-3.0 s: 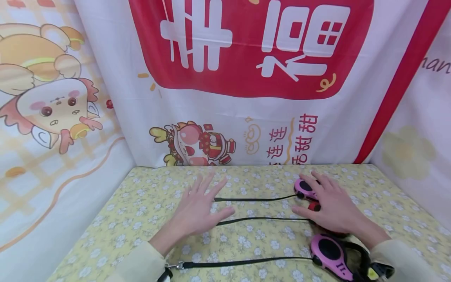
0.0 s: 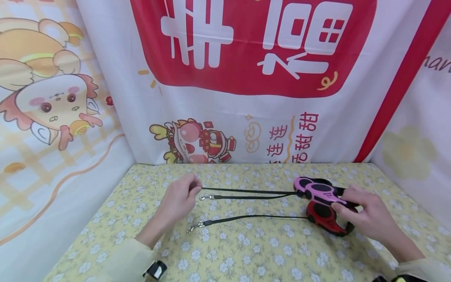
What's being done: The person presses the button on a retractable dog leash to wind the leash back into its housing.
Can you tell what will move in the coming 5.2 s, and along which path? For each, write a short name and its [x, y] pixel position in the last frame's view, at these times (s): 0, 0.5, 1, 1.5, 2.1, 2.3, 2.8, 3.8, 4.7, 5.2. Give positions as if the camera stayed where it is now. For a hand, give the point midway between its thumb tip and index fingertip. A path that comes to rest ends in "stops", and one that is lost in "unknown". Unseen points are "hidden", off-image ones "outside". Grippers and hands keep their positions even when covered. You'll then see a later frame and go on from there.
pink retractable dog leash: [324, 193] [321, 184] [322, 181] [322, 178] [316, 182] [316, 182] [325, 175] [317, 175] stops
left hand: [197, 188] [196, 178] [200, 183] [194, 177] [195, 174] [195, 174] [199, 175] [199, 173] [202, 175] [206, 178]
right hand: [332, 209] [330, 198] [329, 195] [330, 193] [320, 196] [320, 195] [335, 189] [322, 192] [324, 188] [324, 189]

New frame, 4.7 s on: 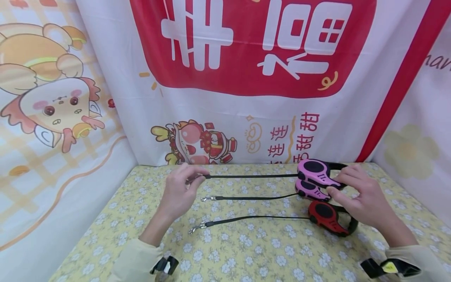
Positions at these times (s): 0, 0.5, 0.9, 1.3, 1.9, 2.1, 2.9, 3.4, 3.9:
pink retractable dog leash: [319, 172] [318, 174] [316, 175] [315, 176] [313, 177] [313, 177] [311, 179] stops
left hand: [203, 176] [207, 179] [210, 181] [212, 182] [212, 183] [213, 184] [215, 187] stops
right hand: [326, 188] [325, 189] [324, 190] [323, 191] [320, 192] [319, 193] [317, 193] stops

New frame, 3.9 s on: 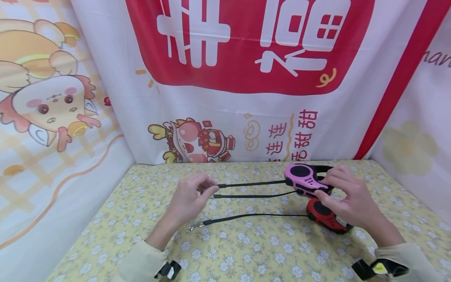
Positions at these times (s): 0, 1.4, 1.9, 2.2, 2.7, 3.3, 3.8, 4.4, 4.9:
pink retractable dog leash: [307, 177] [304, 179] [303, 179] [303, 179] [303, 180] [302, 180] [301, 180] [298, 182] [296, 182]
right hand: [314, 192] [311, 193] [311, 194] [310, 195] [309, 195] [310, 195] [308, 195] [306, 195] [304, 196]

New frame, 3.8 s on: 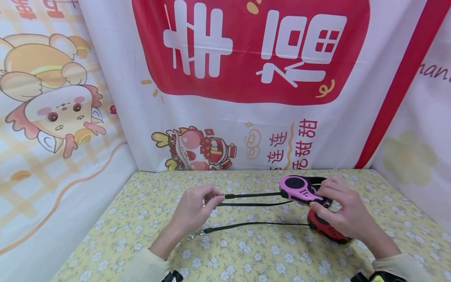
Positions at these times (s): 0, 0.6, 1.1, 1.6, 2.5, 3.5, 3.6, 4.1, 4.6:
pink retractable dog leash: [302, 189] [298, 190] [297, 190] [296, 191] [292, 194] [290, 195] stops
left hand: [220, 198] [220, 201] [221, 200] [222, 200] [225, 204] [227, 205] stops
right hand: [309, 203] [306, 204] [305, 205] [303, 205] [300, 207] [298, 209] stops

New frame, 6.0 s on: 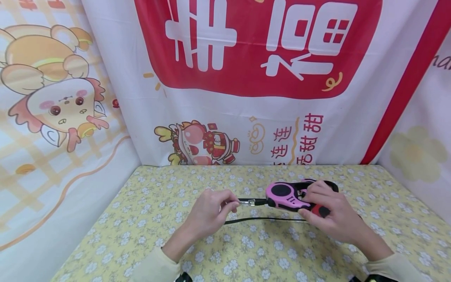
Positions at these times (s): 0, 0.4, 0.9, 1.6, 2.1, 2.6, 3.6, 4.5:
pink retractable dog leash: [288, 195] [286, 196] [286, 195] [291, 193] [313, 217] [328, 254] [334, 264] [334, 264]
left hand: [236, 205] [236, 205] [237, 205] [239, 201] [251, 214] [267, 241] [241, 230] [212, 230]
right hand: [295, 209] [294, 209] [294, 209] [298, 209] [320, 234] [341, 273] [338, 232] [338, 234]

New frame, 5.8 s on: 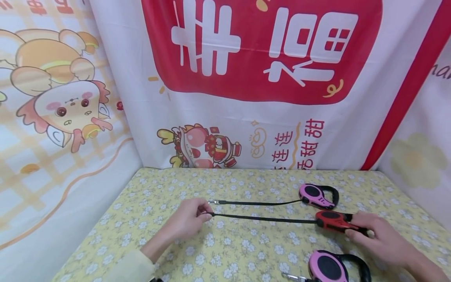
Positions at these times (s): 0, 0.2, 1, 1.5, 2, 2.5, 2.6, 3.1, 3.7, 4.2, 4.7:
red retractable dog leash: [338, 221] [339, 213] [334, 183] [333, 181] [331, 182] [328, 182] [327, 182] [326, 183] [324, 184] stops
left hand: [209, 215] [208, 204] [202, 176] [205, 178] [209, 179] [212, 181] [213, 182] [215, 183] [217, 184] stops
right hand: [343, 232] [343, 224] [341, 197] [341, 196] [339, 196] [336, 197] [335, 197] [335, 199] [333, 201] [332, 201] [329, 202]

